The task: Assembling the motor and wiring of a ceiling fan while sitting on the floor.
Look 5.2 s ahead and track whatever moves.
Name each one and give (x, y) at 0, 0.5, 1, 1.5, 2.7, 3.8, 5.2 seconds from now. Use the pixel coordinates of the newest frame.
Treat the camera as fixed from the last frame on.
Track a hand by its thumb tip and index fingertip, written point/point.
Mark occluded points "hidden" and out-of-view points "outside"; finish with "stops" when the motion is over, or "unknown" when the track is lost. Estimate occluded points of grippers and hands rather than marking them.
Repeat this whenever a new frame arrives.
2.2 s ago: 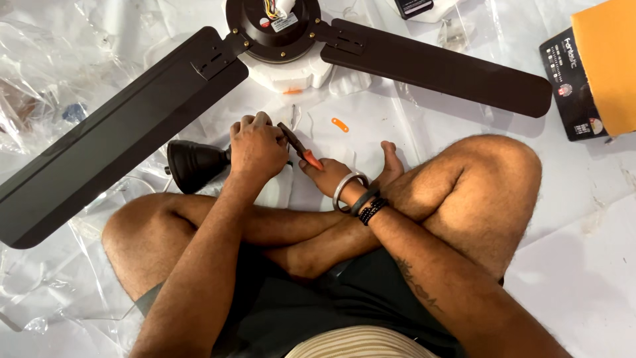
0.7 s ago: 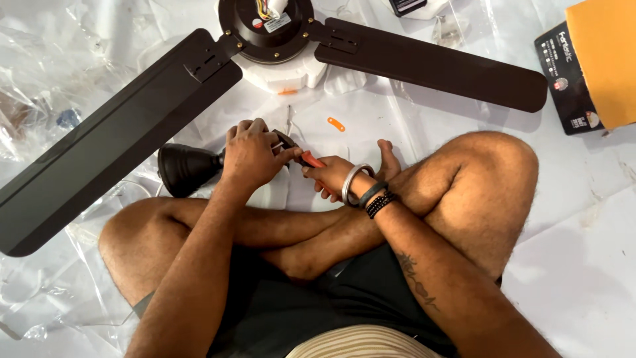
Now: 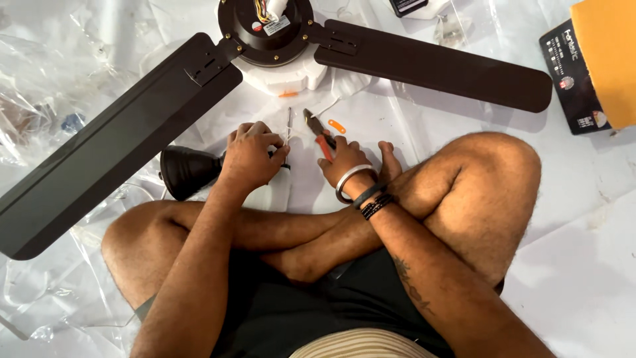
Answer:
red-handled pliers: (322, 137) (304, 137) (304, 137) (304, 137) (304, 137) (304, 137) (310, 138)
thin white electrical wire: (284, 145) (303, 143) (308, 144) (309, 134) (310, 138) (306, 142) (303, 130)
left hand: (287, 149)/(279, 149) (293, 153)/(290, 150) (309, 150)/(303, 150) (305, 141)/(304, 140) (307, 146)/(308, 139) (295, 151)/(295, 151) (301, 136)/(300, 137)
right hand: (321, 162)/(337, 143) (297, 154)/(295, 144) (314, 135)/(310, 135) (320, 129)/(317, 127) (311, 135)/(311, 133) (317, 132)/(316, 129) (317, 165)/(337, 136)

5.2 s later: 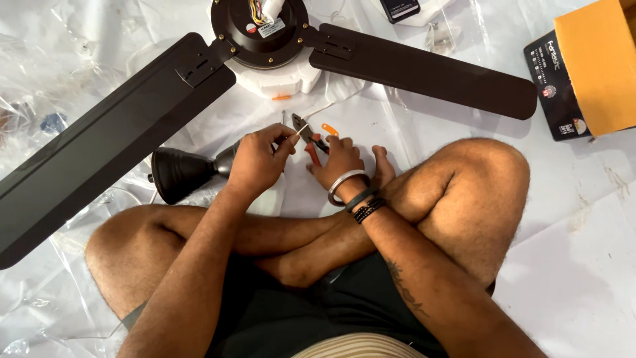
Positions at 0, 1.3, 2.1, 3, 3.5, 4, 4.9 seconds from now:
red-handled pliers: (311, 143) (329, 141) (321, 147) (311, 156) stops
thin white electrical wire: (298, 133) (291, 132) (290, 128) (288, 124) (292, 129) (291, 133) (290, 135)
left hand: (297, 139)/(295, 141) (287, 133)/(290, 137) (286, 130)/(290, 133) (283, 125)/(286, 131) (289, 134)/(289, 138) (291, 134)/(286, 144) (290, 135)/(287, 145)
right hand: (310, 169)/(329, 140) (322, 170)/(320, 134) (310, 176)/(311, 139) (308, 182)/(313, 179) (312, 175)/(306, 160) (314, 176)/(310, 163) (311, 176)/(310, 168)

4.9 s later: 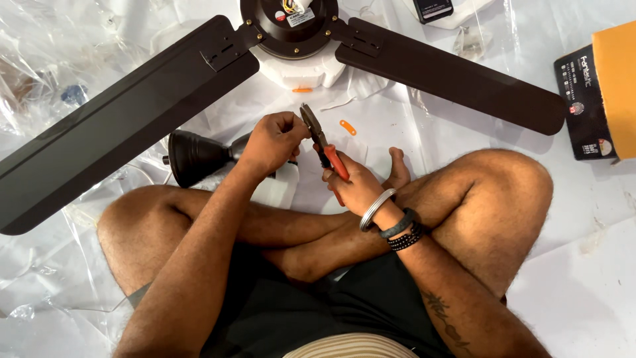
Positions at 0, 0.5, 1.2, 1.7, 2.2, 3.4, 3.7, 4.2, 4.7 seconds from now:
right hand: (324, 173)/(324, 164) (326, 171)/(328, 147) (323, 171)/(327, 168) (323, 172)/(318, 167) (323, 170)/(324, 158) (309, 171)/(324, 183) (307, 172)/(325, 186) (306, 175)/(322, 186) (326, 166)/(329, 166)

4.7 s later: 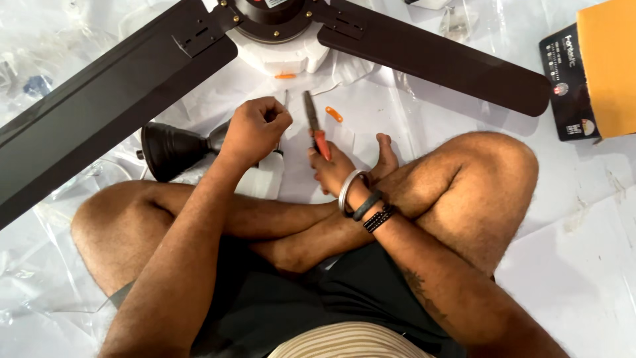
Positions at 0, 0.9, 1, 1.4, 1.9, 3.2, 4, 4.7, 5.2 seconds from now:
left hand: (284, 116)/(281, 124) (296, 132)/(296, 134) (299, 132)/(299, 133) (297, 132)/(297, 134) (301, 133)/(299, 130) (296, 126)/(294, 126) (299, 127)/(297, 126) (292, 120)/(290, 122) (291, 113)/(289, 119)
right hand: (309, 151)/(312, 152) (310, 134)/(312, 124) (310, 133)/(312, 128) (308, 128)/(310, 128) (307, 122)/(321, 146) (318, 113)/(322, 104) (309, 121)/(308, 119) (304, 161)/(325, 128) (316, 141)/(314, 146)

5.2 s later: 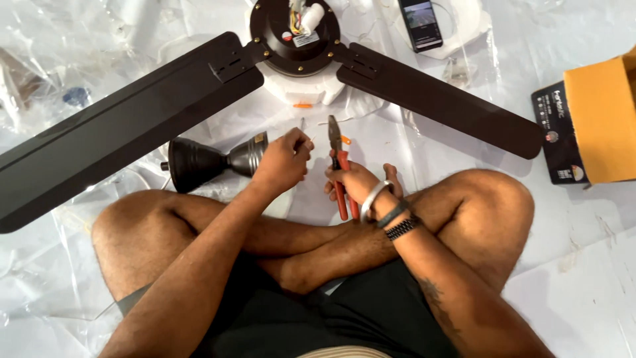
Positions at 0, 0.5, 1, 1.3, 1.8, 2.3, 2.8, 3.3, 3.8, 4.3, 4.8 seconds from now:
red-handled pliers: (339, 162) (332, 164) (332, 159) (331, 156) (330, 156) (322, 178) (314, 178) (318, 183) (339, 156) (331, 154) (345, 128)
thin white electrical wire: hidden (318, 142) (313, 142) (311, 140) (313, 138) hidden hidden hidden (307, 130) (313, 133) (319, 143)
left hand: (310, 144)/(307, 149) (314, 145)/(313, 149) (313, 144)/(311, 151) (316, 143)/(313, 151) (315, 139)/(312, 147) (316, 134)/(310, 157) (309, 135)/(306, 157) (304, 133)/(303, 155) (303, 137)/(308, 149) (313, 138)/(314, 141) (320, 143)/(317, 148)
right hand: (329, 170)/(326, 174) (326, 178)/(322, 164) (332, 179)/(334, 159) (339, 178)/(341, 155) (327, 175)/(327, 164) (309, 177)/(306, 185) (304, 181)/(299, 184) (315, 167)/(308, 173) (327, 158)/(326, 158) (322, 155)/(318, 153) (325, 136)/(333, 128)

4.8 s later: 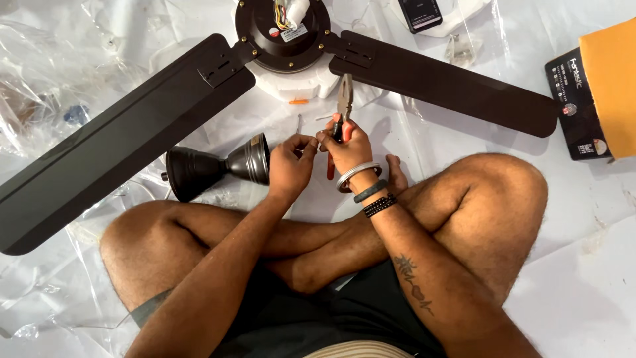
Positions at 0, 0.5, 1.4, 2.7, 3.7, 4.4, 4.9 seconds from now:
red-handled pliers: (340, 122) (345, 125) (321, 146) (334, 162) (334, 146) (334, 141) (332, 149)
thin white electrical wire: (315, 140) (307, 137) (294, 132) (294, 135) (305, 134) (305, 138) (317, 143)
left hand: (315, 141)/(314, 146) (315, 138)/(313, 144) (304, 131)/(305, 138) (300, 132)/(296, 152) (303, 133)/(310, 136) (306, 136)/(308, 141) (320, 141)/(317, 144)
right hand: (320, 133)/(327, 124) (325, 133)/(332, 130) (319, 163)/(324, 155) (329, 148)/(329, 154) (321, 148)/(320, 146) (328, 158)/(341, 148) (331, 143)/(328, 129)

